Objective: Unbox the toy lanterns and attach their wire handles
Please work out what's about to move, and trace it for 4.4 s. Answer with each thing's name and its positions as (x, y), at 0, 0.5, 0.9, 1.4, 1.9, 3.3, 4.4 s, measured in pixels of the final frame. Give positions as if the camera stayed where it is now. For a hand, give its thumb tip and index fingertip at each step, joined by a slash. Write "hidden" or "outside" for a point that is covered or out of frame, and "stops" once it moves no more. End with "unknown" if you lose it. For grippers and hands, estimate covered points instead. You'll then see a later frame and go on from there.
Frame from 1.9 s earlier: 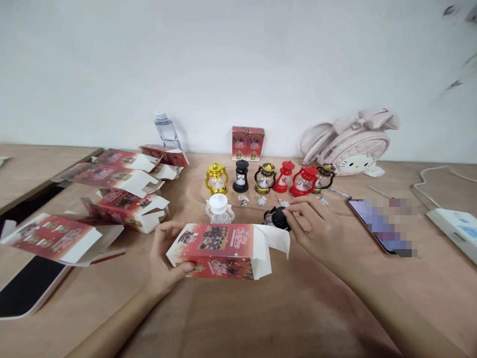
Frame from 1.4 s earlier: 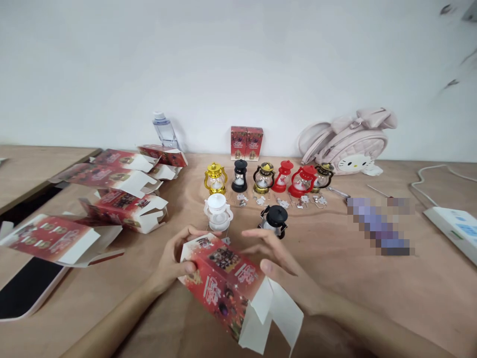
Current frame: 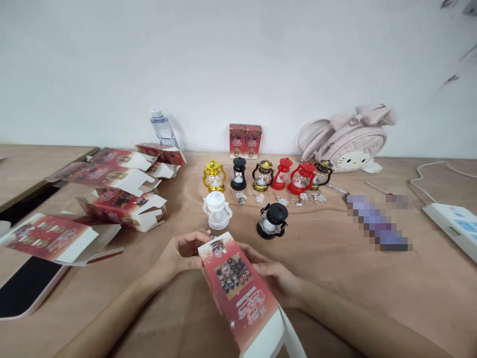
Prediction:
red cardboard lantern box: (241, 295) (245, 295) (245, 290) (240, 296) (241, 300) (236, 302) (231, 296)
left hand: (205, 265)/(211, 250) (210, 270)/(215, 249) (210, 274)/(207, 258) (205, 272)/(185, 270) (204, 267)/(198, 272) (171, 255)/(198, 262) (177, 256)/(207, 246)
right hand: (252, 271)/(228, 247) (254, 269)/(227, 251) (254, 262)/(226, 256) (257, 287)/(224, 260) (258, 293)/(223, 260) (256, 298)/(223, 260) (255, 319)/(226, 278)

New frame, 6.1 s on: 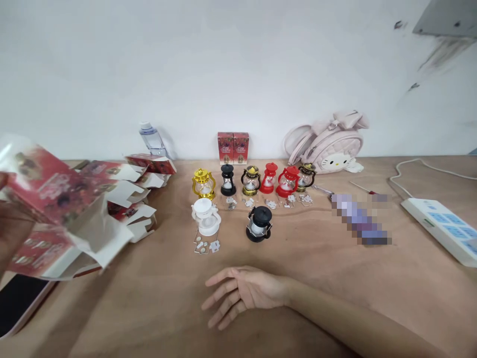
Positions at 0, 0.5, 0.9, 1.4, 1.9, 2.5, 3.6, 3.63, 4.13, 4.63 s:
black toy lantern: (259, 224) (259, 224) (259, 224) (244, 259) (237, 275) (232, 268) (223, 256) (223, 256) (218, 255) (221, 260)
bent wire handle: (253, 225) (253, 225) (247, 242) (239, 269) (245, 295) (251, 268) (242, 251) (243, 250) (248, 234) (250, 242)
right hand: (232, 270)/(207, 289) (229, 289)/(221, 277) (249, 233)/(248, 227) (238, 285)/(244, 257) (238, 323)/(232, 285) (242, 289)/(246, 240) (243, 267)/(244, 267) (242, 268)/(246, 267) (253, 222)/(250, 238) (251, 228)/(251, 243)

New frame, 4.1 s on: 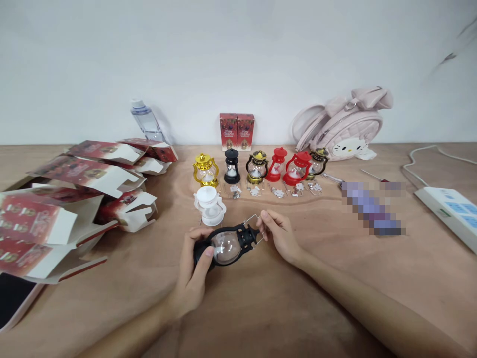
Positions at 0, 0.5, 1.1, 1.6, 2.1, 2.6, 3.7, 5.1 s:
black toy lantern: (225, 247) (229, 252) (229, 271) (225, 267) (220, 263) (216, 260) (206, 245) (206, 249)
bent wire handle: (256, 225) (258, 233) (275, 219) (246, 231) (240, 234) (242, 228) stops
small white battery cover: hidden hidden (214, 285) (220, 279) (226, 273) (232, 268) (218, 246) hidden
left hand: (208, 246)/(213, 236) (210, 244)/(216, 242) (230, 279)/(217, 266) unknown
right hand: (262, 212)/(258, 228) (260, 219)/(259, 233) (283, 204)/(278, 214) (247, 228)/(252, 234) (250, 235)/(247, 235) (237, 272)/(239, 268) (248, 230)/(249, 237) (231, 254)/(227, 253)

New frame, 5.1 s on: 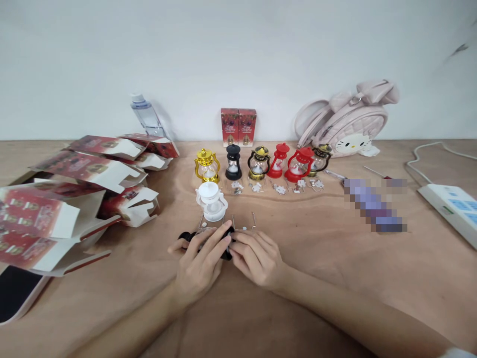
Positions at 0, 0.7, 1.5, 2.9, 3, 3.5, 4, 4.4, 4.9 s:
small white battery cover: hidden (237, 234) (241, 224) stops
left hand: (216, 247)/(234, 232) (211, 243)/(223, 226) (214, 243)/(223, 225) (218, 250)/(233, 239) (218, 249)/(233, 239) (223, 251)/(237, 236) (221, 250)/(235, 235) (223, 253)/(238, 239) (223, 251)/(234, 236)
right hand: (233, 249)/(229, 247) (242, 241)/(240, 244) (241, 238)/(240, 241) (238, 243)/(237, 252) (237, 245)/(237, 252) (237, 246)/(241, 257) (238, 247)/(240, 258) (239, 247)/(241, 260) (237, 249)/(236, 242)

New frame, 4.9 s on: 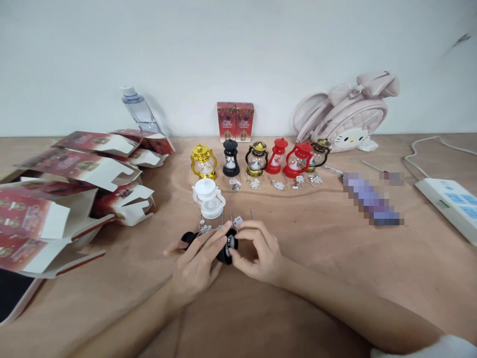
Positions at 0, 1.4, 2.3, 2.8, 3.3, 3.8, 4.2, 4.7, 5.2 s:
black toy lantern: (212, 245) (218, 244) (227, 258) (227, 252) (228, 252) (229, 254) (229, 254) (223, 247) (223, 247)
left hand: (220, 249)/(232, 234) (219, 247)/(231, 234) (233, 268)/(228, 233) (232, 261)/(229, 236) (229, 260)/(231, 235) (229, 261)/(234, 238) (229, 260)/(235, 238) (226, 253)/(228, 235) (226, 252)/(227, 233)
right hand: (235, 247)/(234, 240) (237, 245)/(233, 242) (229, 280)/(234, 259) (226, 272)/(240, 251) (228, 272)/(240, 249) (230, 270)/(243, 252) (228, 272)/(243, 252) (239, 242)/(239, 242) (249, 233)/(245, 235)

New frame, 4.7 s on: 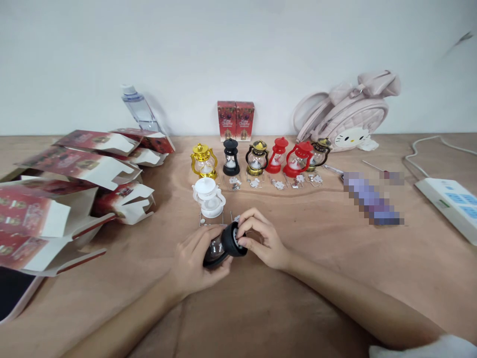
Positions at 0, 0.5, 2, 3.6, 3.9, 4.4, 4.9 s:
black toy lantern: (223, 246) (223, 246) (205, 232) (223, 251) (253, 202) (242, 189) (239, 190)
left hand: (226, 252)/(229, 234) (227, 251)/(227, 232) (201, 239)/(223, 230) (224, 264)/(234, 271) (219, 253)/(226, 272) (234, 261)/(249, 250) (231, 260)/(241, 257)
right hand: (239, 241)/(239, 241) (249, 232)/(245, 234) (247, 213)/(243, 218) (227, 291)/(214, 235) (252, 217)/(252, 193) (238, 201)/(242, 179) (255, 121)/(247, 106)

